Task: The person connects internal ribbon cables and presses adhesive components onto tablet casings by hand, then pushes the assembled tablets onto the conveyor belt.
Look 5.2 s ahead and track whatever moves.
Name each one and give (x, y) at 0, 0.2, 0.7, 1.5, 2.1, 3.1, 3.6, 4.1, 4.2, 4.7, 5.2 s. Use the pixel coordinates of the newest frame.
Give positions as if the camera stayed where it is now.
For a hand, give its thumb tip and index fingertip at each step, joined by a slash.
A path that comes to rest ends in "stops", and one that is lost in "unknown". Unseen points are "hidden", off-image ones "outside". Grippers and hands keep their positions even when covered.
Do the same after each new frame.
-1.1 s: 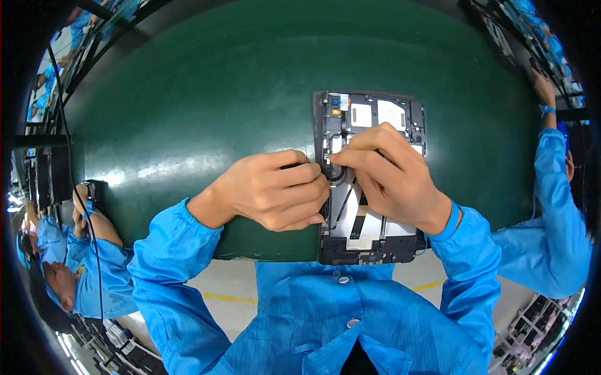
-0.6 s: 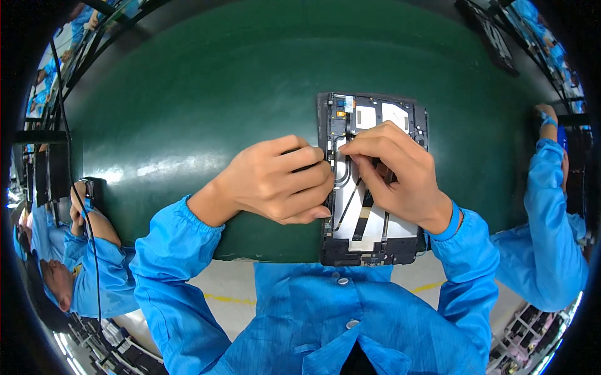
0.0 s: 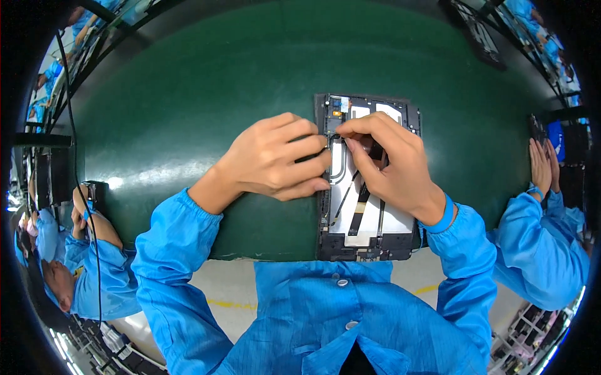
open tablet casing with ribbon cables: (369, 178) (374, 182) (367, 184) (366, 181) (372, 177) (375, 161) (307, 14) outside outside outside (197, 9)
open tablet casing with ribbon cables: (478, 36) (478, 36) (478, 36) (478, 36) (478, 36) (478, 36) (454, 6) outside outside outside outside
left hand: (325, 179)/(323, 158) (327, 168)/(324, 147) (320, 164)/(330, 133) (317, 161)/(325, 133) (320, 170)/(329, 133) (344, 252)/(392, 221) (296, 63)/(299, 19) (238, 38)/(255, 9) (239, 38)/(256, 9) (250, 39)/(265, 11) (267, 58)/(285, 28)
right hand: (354, 144)/(345, 130) (350, 133)/(340, 117) (349, 127)/(344, 108) (343, 123)/(341, 115) (343, 124)/(341, 115) (422, 76)/(418, 47) (420, 51)/(425, 34) (407, 30)/(409, 17) (407, 31)/(405, 15) (412, 20)/(405, 0) (406, 25)/(410, 10)

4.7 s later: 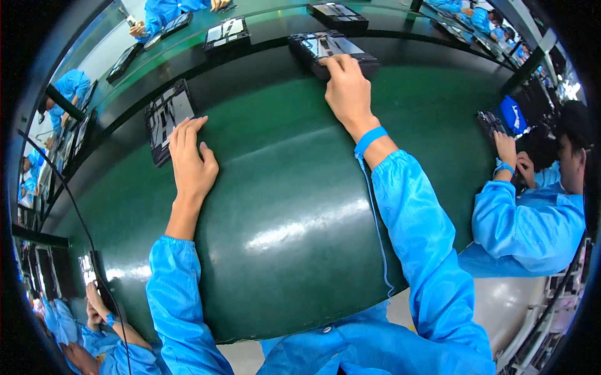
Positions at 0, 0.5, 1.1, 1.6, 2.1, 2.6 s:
open tablet casing with ribbon cables: (171, 120) (144, 140) stops
open tablet casing with ribbon cables: (332, 52) (327, 55) (273, 275) (264, 262) (280, 258) (252, 339)
left hand: (198, 148)/(202, 119) (215, 165)/(221, 137) (253, 189)/(242, 156) (323, 287)/(332, 252) (339, 304)/(354, 272) (256, 258)/(266, 210)
right hand: (333, 78)/(320, 61) (330, 84)/(329, 67) (306, 295)/(307, 283) (316, 144)/(312, 123) (305, 155)/(309, 157) (312, 211)/(335, 208)

